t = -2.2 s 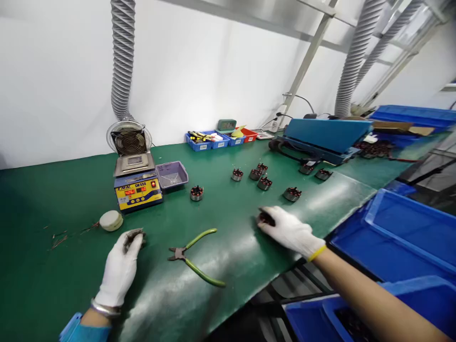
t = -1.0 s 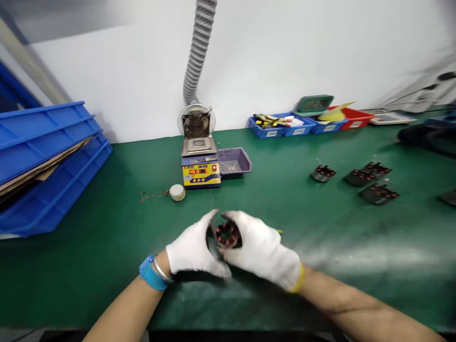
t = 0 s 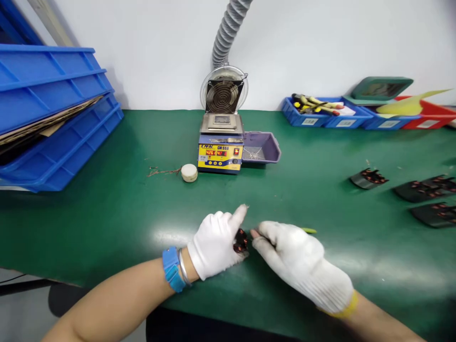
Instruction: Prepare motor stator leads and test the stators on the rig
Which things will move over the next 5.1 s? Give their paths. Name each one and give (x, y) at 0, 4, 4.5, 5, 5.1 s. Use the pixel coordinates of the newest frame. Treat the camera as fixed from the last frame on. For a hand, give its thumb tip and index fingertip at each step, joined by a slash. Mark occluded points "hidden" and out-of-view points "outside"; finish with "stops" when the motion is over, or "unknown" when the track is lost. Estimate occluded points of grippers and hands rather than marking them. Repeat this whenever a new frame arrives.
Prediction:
small copper-wound stator: (240, 240) (228, 232) (230, 229) stops
left hand: (242, 242)/(243, 205) (242, 245)/(232, 231) stops
right hand: (254, 235)/(267, 250) (250, 227)/(249, 210) (255, 224)/(253, 229) (255, 220)/(257, 213) (246, 226)/(247, 215)

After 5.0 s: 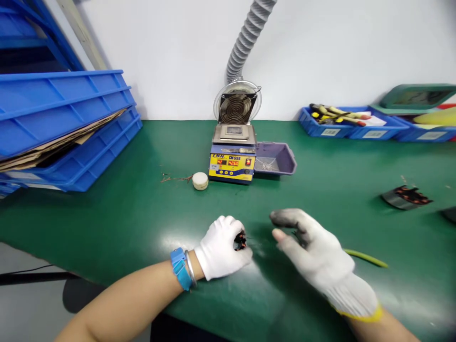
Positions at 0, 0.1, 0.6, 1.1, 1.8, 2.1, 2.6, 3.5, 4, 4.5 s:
small copper-wound stator: (240, 240) (240, 241) (240, 242) (241, 245) (240, 244) (241, 244) (241, 246) (252, 235) (249, 230) (242, 239)
left hand: (246, 250)/(241, 241) (247, 250)/(241, 241) (245, 252)/(244, 245) (245, 250)/(245, 247) (245, 245)/(241, 247) (242, 248)/(241, 245) (242, 248)/(241, 248) (248, 264)/(255, 260) (256, 254)/(243, 224) (248, 250)/(249, 229)
right hand: (266, 234)/(269, 226) (257, 239)/(258, 227) (253, 241)/(264, 256) (263, 250)/(268, 256) (243, 249)/(252, 255) (246, 248)/(253, 257) (242, 250)/(252, 258) (266, 237)/(271, 245) (258, 241)/(270, 251) (254, 236)/(261, 250)

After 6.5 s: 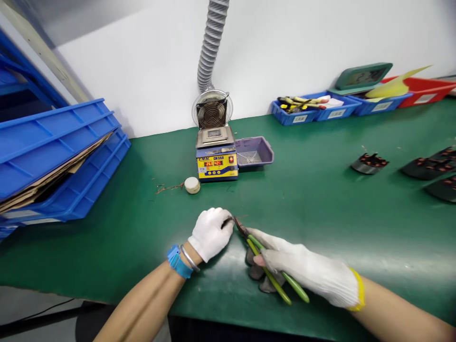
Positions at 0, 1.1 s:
small copper-wound stator: (227, 222) (315, 235)
green-handled cutting pliers: (265, 258) (270, 233)
left hand: (229, 222)/(230, 224) (210, 195)/(206, 192)
right hand: (252, 256)/(239, 231) (314, 250)/(312, 228)

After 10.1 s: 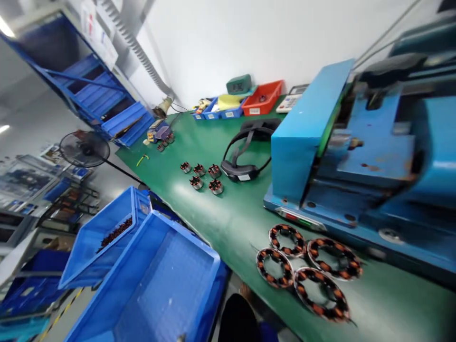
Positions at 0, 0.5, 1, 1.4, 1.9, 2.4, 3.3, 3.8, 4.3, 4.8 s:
large copper-wound stator: (274, 268) (274, 268) (274, 268) (304, 278) outside outside (365, 336) (345, 310) (337, 318) (341, 323)
bunch of copper-wound stators: (317, 264) (317, 264) (317, 264) (335, 288) outside outside outside stops

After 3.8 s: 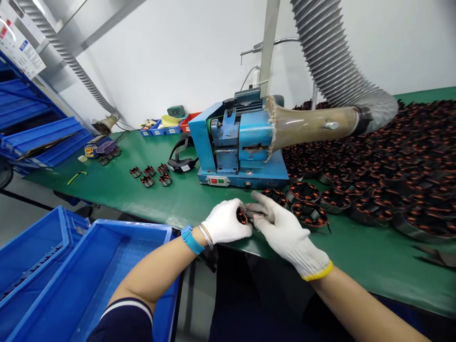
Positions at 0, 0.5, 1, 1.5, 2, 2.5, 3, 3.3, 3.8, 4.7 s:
large copper-wound stator: (242, 217) (241, 224) (242, 225) (243, 225) (243, 227) (243, 226) (242, 225) (240, 225) (241, 221) (259, 179)
left hand: (251, 228)/(244, 219) (245, 210)/(244, 210) (247, 209)/(245, 211) (246, 209)/(245, 210) (247, 211)/(245, 211) (248, 211)/(244, 212) (247, 210)/(244, 212) (247, 209)/(244, 211) (248, 207)/(244, 209) (270, 197)/(260, 166)
right hand: (254, 216)/(250, 195) (251, 205)/(250, 187) (253, 207)/(249, 187) (253, 210)/(252, 193) (254, 212)/(249, 199) (248, 204)/(248, 206) (250, 207)/(249, 207) (252, 207)/(247, 200) (254, 204)/(247, 202) (254, 179)/(255, 166)

